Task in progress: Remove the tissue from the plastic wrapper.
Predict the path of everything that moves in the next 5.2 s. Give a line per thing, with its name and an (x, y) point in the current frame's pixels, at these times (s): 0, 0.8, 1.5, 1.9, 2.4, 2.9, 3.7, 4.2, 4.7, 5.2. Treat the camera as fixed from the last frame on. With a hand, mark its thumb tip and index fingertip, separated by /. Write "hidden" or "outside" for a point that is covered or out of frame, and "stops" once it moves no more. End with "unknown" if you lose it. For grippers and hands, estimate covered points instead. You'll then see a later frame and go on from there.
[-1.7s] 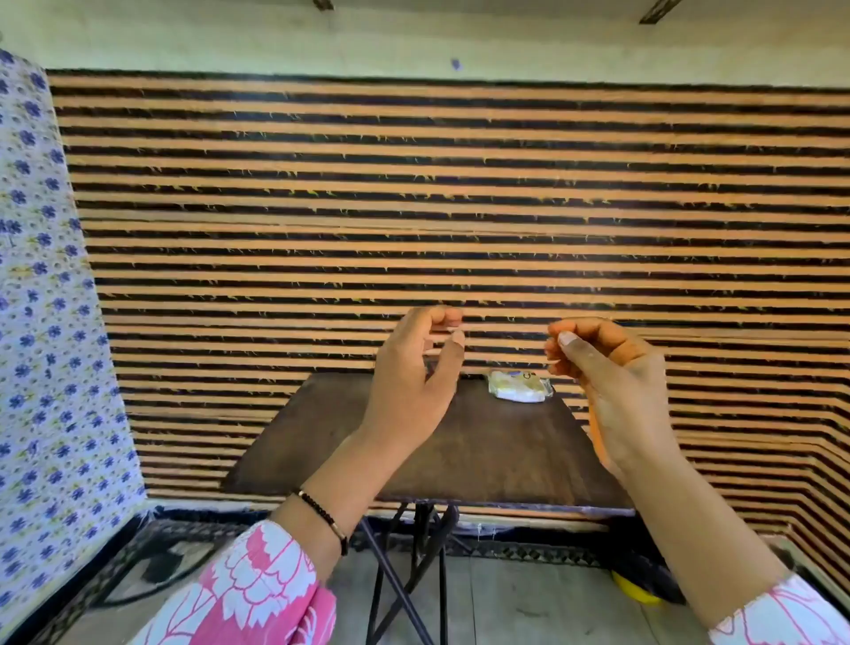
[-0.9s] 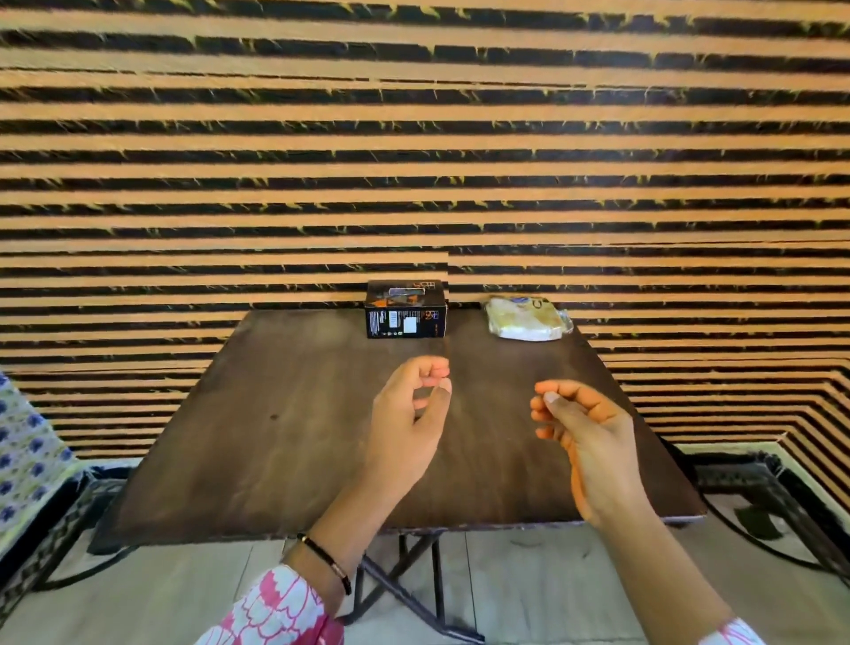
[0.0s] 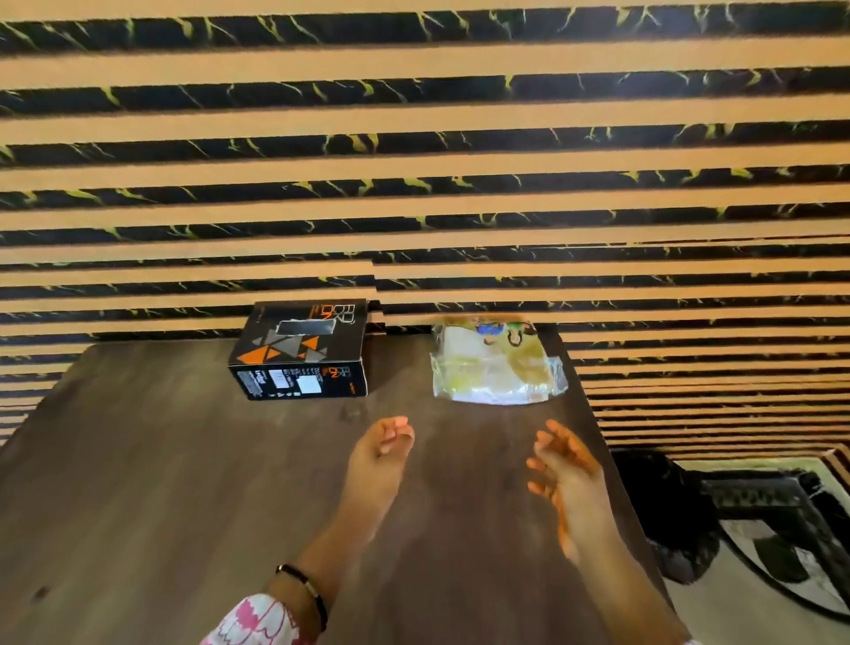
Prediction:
clear plastic wrapper with yellow print: (494, 360) (490, 364) (393, 520) (362, 567) (368, 554) (366, 550) (379, 508) (385, 524) (384, 538) (385, 523)
stack of white tissues with orange border: (491, 366) (489, 369) (390, 527) (357, 575) (362, 575) (359, 569) (378, 522) (378, 525) (373, 535) (362, 535)
left hand: (413, 429)/(416, 424) (454, 398)/(451, 374) (304, 604)/(300, 548) outside/(262, 610) (333, 604)/(339, 516) (341, 607)/(333, 519) (383, 556)/(372, 496) (392, 633)/(394, 607) (396, 589)/(399, 581) (398, 597)/(407, 587)
right hand: (534, 444)/(541, 420) (531, 404)/(535, 387) (434, 618)/(456, 579) outside/(474, 608) (374, 562)/(392, 552) (370, 551)/(380, 549) (400, 549)/(389, 553) outside outside (410, 618)/(396, 590)

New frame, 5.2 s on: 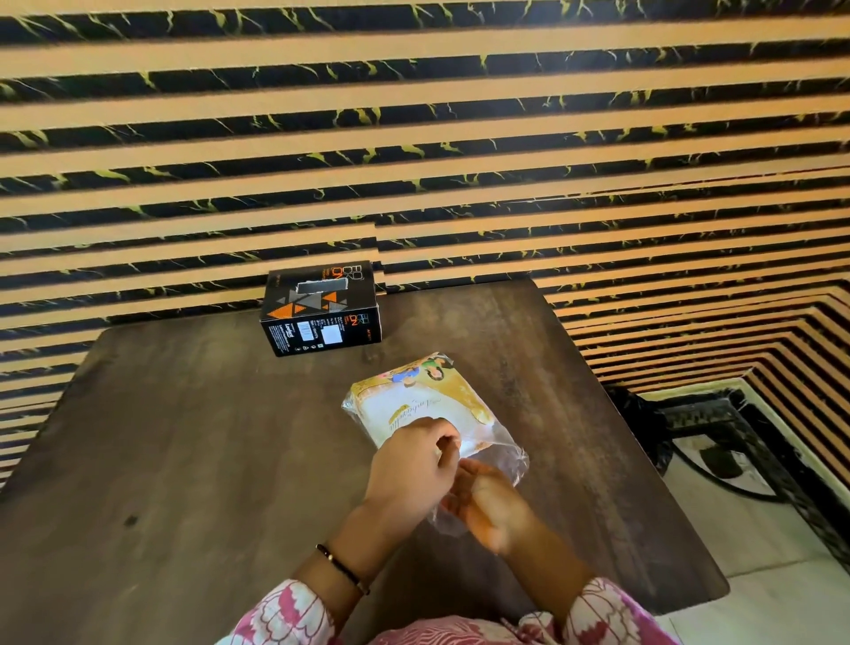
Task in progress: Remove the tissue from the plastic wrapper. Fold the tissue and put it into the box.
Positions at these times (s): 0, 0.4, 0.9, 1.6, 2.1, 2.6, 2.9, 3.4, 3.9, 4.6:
clear plastic wrapper with yellow print: (428, 412) (427, 407) (430, 411) (461, 479) (446, 473) (421, 455) (408, 442) (392, 439) (339, 478) (304, 495)
stack of white tissues with orange border: (421, 406) (420, 402) (422, 407) (455, 480) (470, 475) (544, 446) (575, 425) (555, 435) stops
left hand: (457, 437)/(461, 434) (459, 431)/(462, 428) (470, 434)/(476, 428) (379, 442)/(361, 424) (353, 465)/(349, 475) (324, 470)/(323, 484) (319, 469)/(319, 474) (312, 483)/(314, 482) (266, 557)/(257, 565) (275, 523)/(272, 477)
right hand: (457, 476)/(442, 461) (444, 454)/(437, 447) unknown

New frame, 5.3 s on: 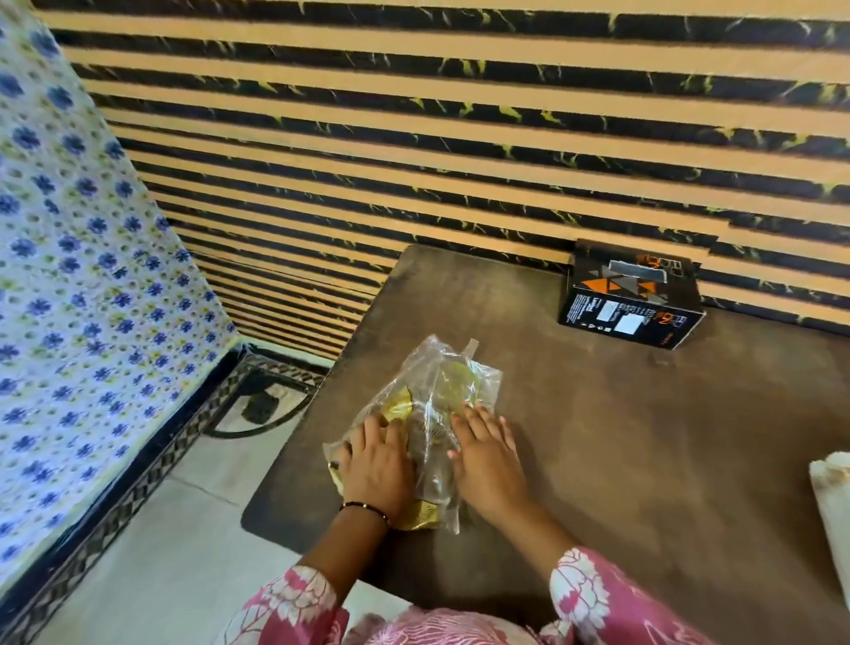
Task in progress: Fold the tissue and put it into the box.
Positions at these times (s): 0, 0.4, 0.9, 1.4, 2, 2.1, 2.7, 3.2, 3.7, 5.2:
clear plastic wrapper with yellow print: (421, 428) (424, 424) (416, 427) (442, 387) (397, 386) stops
black cardboard box with orange triangles: (631, 294) (631, 294) (631, 294) (631, 294) (631, 294) (631, 294) (634, 304) (642, 412) (654, 437) (644, 454)
left hand: (410, 448)/(399, 418) (415, 433)/(404, 396) (467, 378)/(458, 355) (559, 372)/(524, 328) (517, 351)/(485, 309) (559, 318)/(528, 282) (601, 321)/(573, 292) (567, 400)/(549, 375) (608, 423)/(575, 404) (738, 447)/(694, 387)
right hand: (451, 442)/(453, 399) (437, 502)/(451, 431) (575, 440)/(555, 409) (695, 360)/(700, 338) (658, 374)/(656, 355) (670, 355)/(677, 332) (701, 339)/(699, 321) (749, 489)/(739, 460) (742, 521)/(740, 501) (763, 499)/(757, 455)

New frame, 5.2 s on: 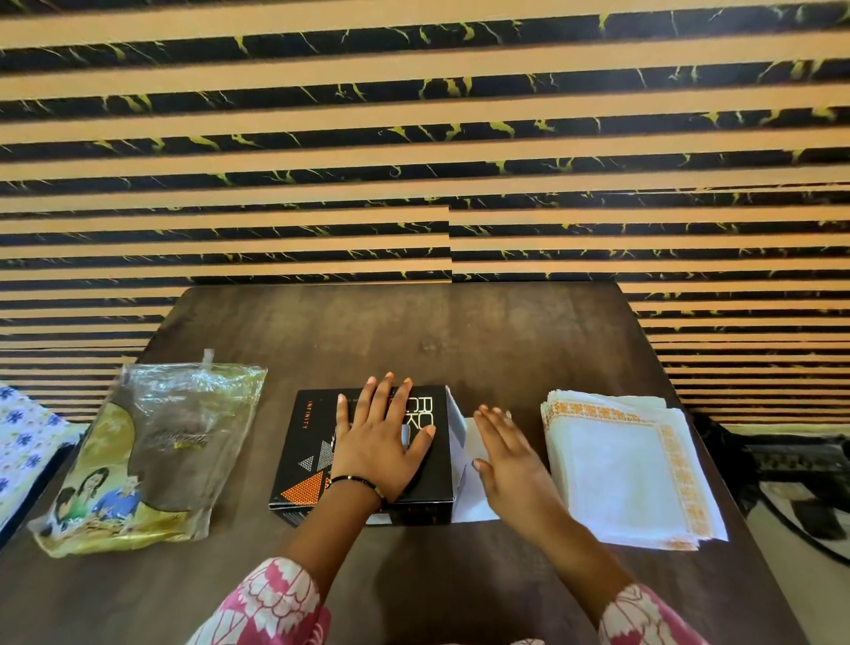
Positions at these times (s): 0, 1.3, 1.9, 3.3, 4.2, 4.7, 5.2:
stack of white tissues with orange border: (627, 468) (627, 468) (627, 468) (627, 468) (566, 382) (545, 405) (521, 432)
left hand: (427, 422)/(406, 373) (447, 439)/(408, 373) (445, 438)/(408, 373) (449, 441)/(410, 376) (475, 376)/(514, 424) unknown
right hand: (477, 459)/(479, 418) (435, 537)/(415, 521) (459, 421)/(460, 385) (555, 569)/(577, 464) (594, 428)/(598, 375) (547, 517)/(542, 399) (559, 434)/(527, 435)

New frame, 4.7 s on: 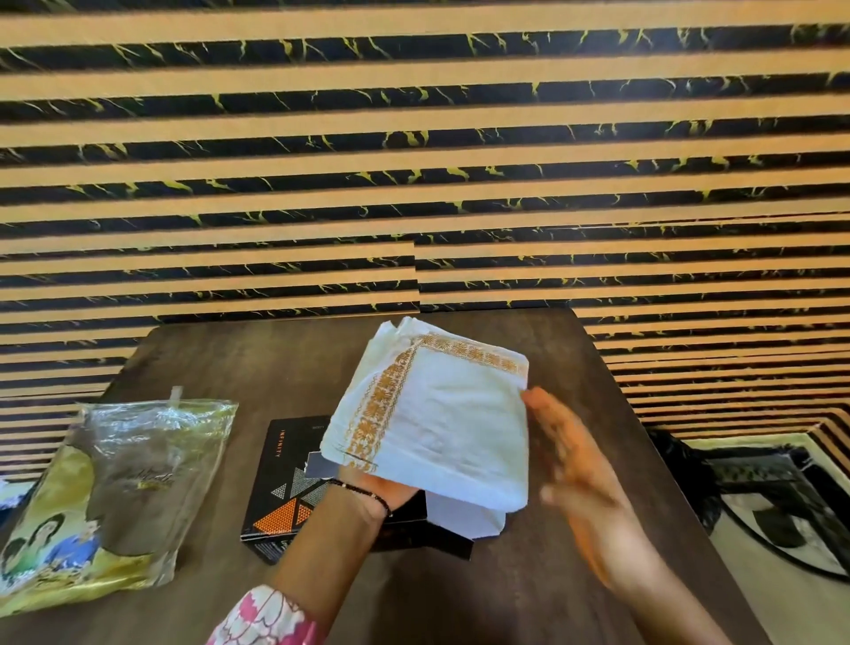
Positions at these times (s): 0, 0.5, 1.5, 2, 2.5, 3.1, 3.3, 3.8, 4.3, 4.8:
stack of white tissues with orange border: (511, 420) (487, 447) (491, 481) (492, 495) (493, 460) (485, 515) (485, 506) (484, 495) (464, 489) (454, 494)
black cardboard box with orange triangles: (319, 481) (319, 481) (330, 486) (328, 489) (329, 491) (329, 492) (328, 492) (333, 494) stops
right hand: (509, 510)/(500, 405) (520, 440)/(492, 444) unknown

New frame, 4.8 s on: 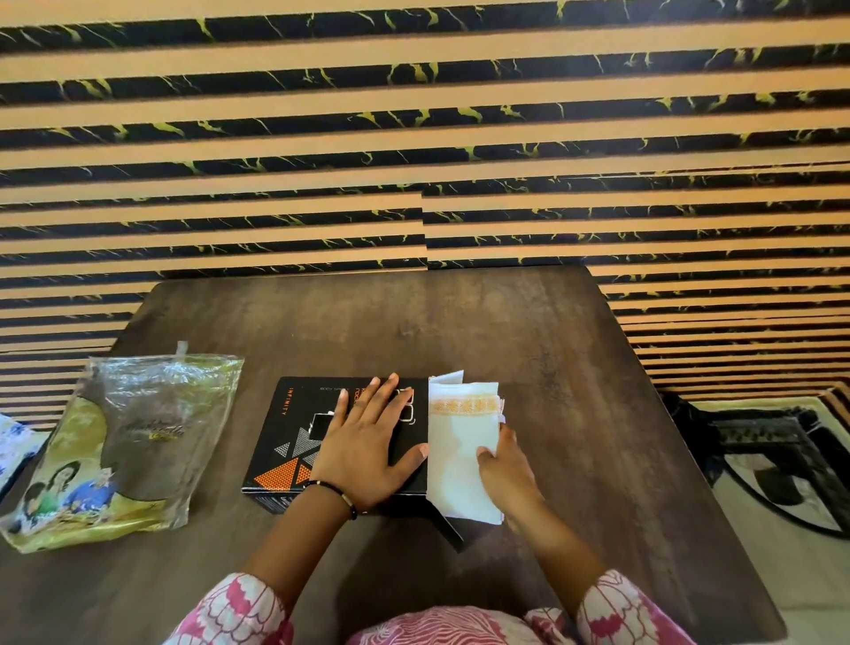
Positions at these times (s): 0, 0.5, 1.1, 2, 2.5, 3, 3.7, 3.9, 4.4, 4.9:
stack of white tissues with orange border: (460, 450) (450, 448) (453, 444) (440, 448) hidden hidden (355, 428) stops
left hand: (424, 441)/(409, 380) (426, 441)/(409, 381) (426, 442)/(410, 380) (427, 440)/(409, 380) (428, 441)/(409, 382) (434, 459)/(408, 381) (436, 458)/(432, 387) (438, 457)/(431, 387) (452, 454)/(436, 391) (441, 448)/(435, 392)
right hand: (481, 444)/(485, 420) (458, 444)/(464, 412) (485, 390)/(459, 412) (450, 427)/(445, 420) (441, 443)/(428, 425) (480, 503)/(443, 459) (478, 444)/(457, 416) (462, 414)/(461, 374) (456, 455)/(442, 426) (492, 438)/(484, 435)

